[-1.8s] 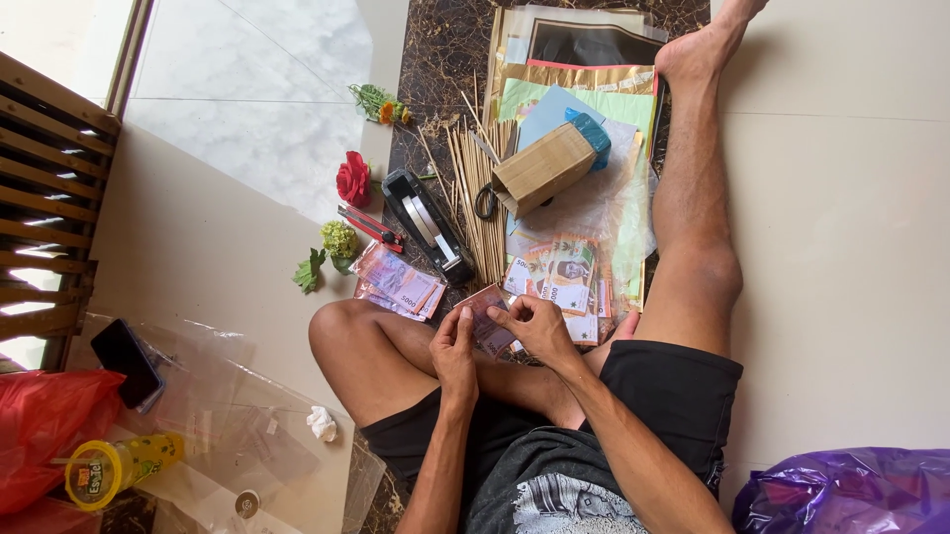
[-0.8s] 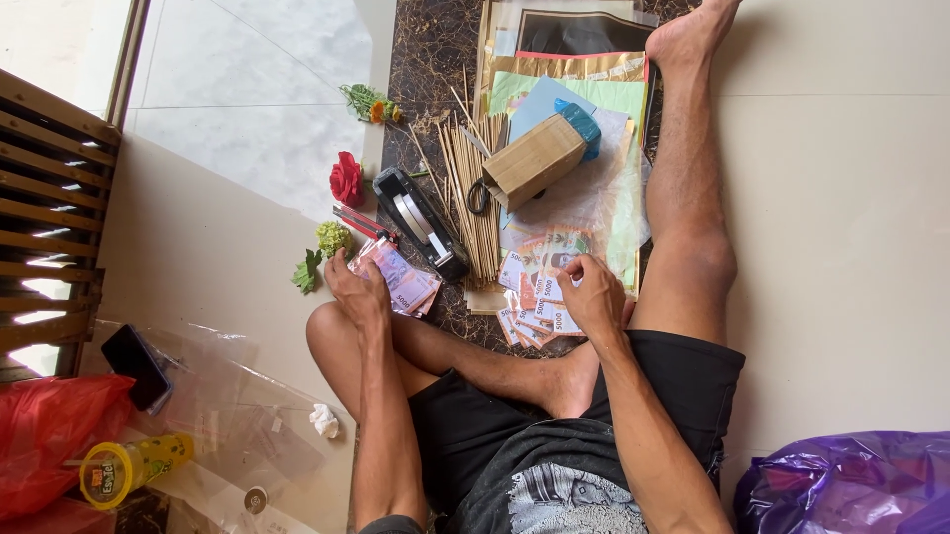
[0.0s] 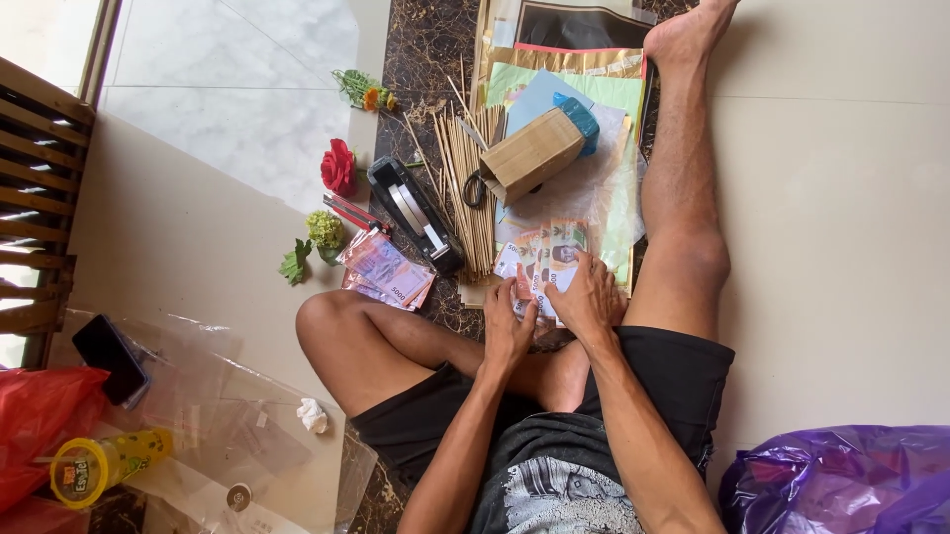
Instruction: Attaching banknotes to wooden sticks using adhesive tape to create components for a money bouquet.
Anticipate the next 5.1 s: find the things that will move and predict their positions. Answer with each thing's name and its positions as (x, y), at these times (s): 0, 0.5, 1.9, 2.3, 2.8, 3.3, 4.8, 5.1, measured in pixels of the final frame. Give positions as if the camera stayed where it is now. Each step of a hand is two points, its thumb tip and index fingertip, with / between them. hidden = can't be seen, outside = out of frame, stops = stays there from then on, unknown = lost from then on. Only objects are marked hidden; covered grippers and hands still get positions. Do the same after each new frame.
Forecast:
banknote in clear plastic sleeve: (557, 267) (554, 259) (530, 300) (527, 314) (531, 321) (533, 320) (560, 350) (570, 380)
left hand: (535, 303)/(515, 277) (530, 285)/(523, 261) (524, 283)/(525, 297) (520, 284)/(528, 283) (523, 279)/(529, 277) (523, 282)/(527, 278) (564, 356)/(558, 326) (566, 375)/(565, 371)
right hand: (547, 285)/(577, 258) (553, 267)/(573, 255) (549, 287)/(544, 277) (542, 280)/(544, 271) (537, 280)/(535, 278) (538, 277)/(538, 269) (576, 349)/(577, 350) (578, 379)/(586, 377)

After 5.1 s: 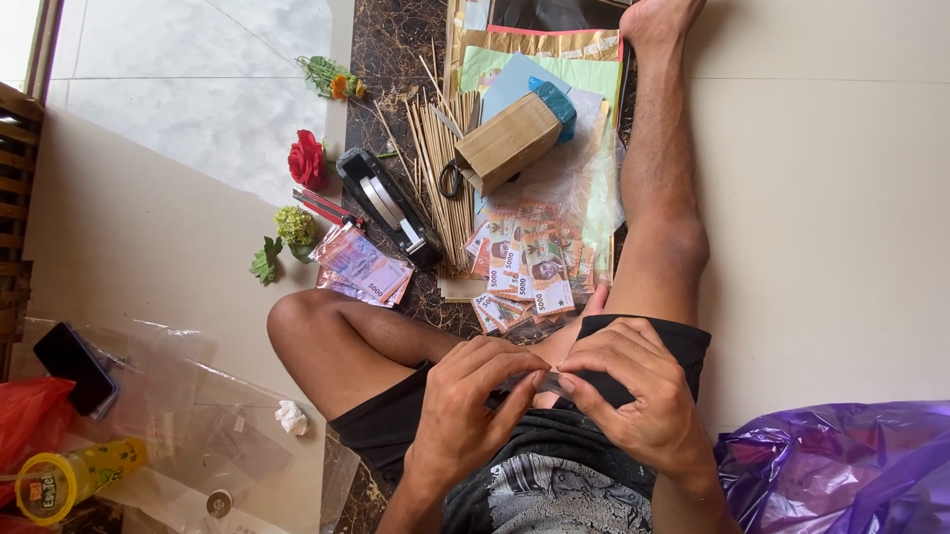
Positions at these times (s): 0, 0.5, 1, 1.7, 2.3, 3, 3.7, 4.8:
banknote in clear plastic sleeve: (540, 383) (543, 399) (558, 403) (543, 410) (547, 411) (535, 417) (548, 414) (537, 422)
left hand: (544, 371)/(543, 367) (523, 383)/(521, 380) (561, 391)/(556, 386) (540, 389)/(534, 386) (531, 395)/(522, 391) (509, 406)/(505, 407) (544, 403)/(541, 399) (516, 409)/(511, 406)
right hand: (557, 375)/(566, 372) (573, 381)/(583, 389) (583, 392)/(589, 398) (570, 392)/(586, 402) (578, 401)/(592, 409) (561, 409)/(573, 413) (557, 403)/(565, 404) (566, 411)/(572, 411)

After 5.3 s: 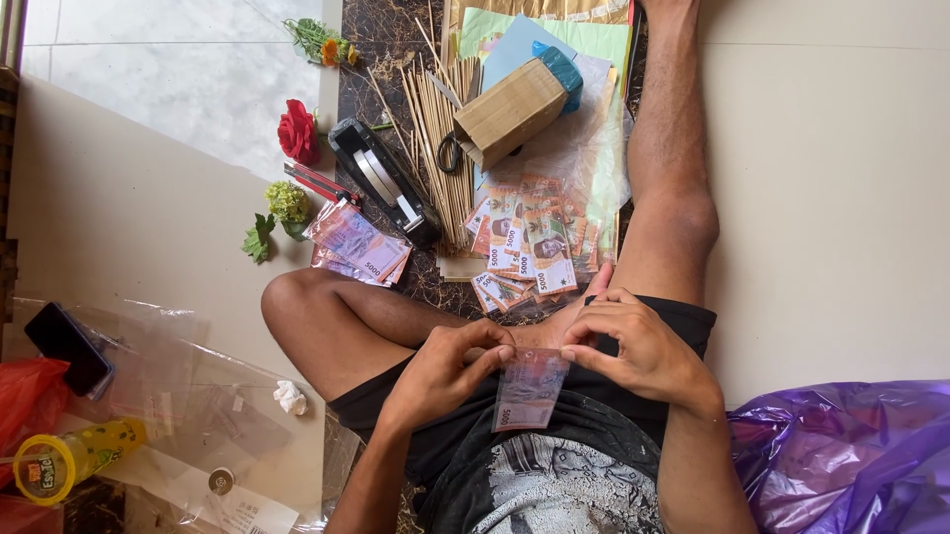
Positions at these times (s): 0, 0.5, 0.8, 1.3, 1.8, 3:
banknote in clear plastic sleeve: (528, 389) (512, 365) (520, 375) (535, 380) (550, 374) (547, 380)
left hand: (507, 358)/(511, 352) (484, 329)/(488, 328) (504, 349)/(508, 344) (491, 354)/(493, 349) (483, 349)/(488, 345) (546, 356)/(541, 357)
right hand: (564, 348)/(569, 351) (558, 311)/(553, 306) (526, 341)/(529, 345) (545, 360)/(557, 362) (560, 349)/(574, 354) (556, 356)/(566, 358)

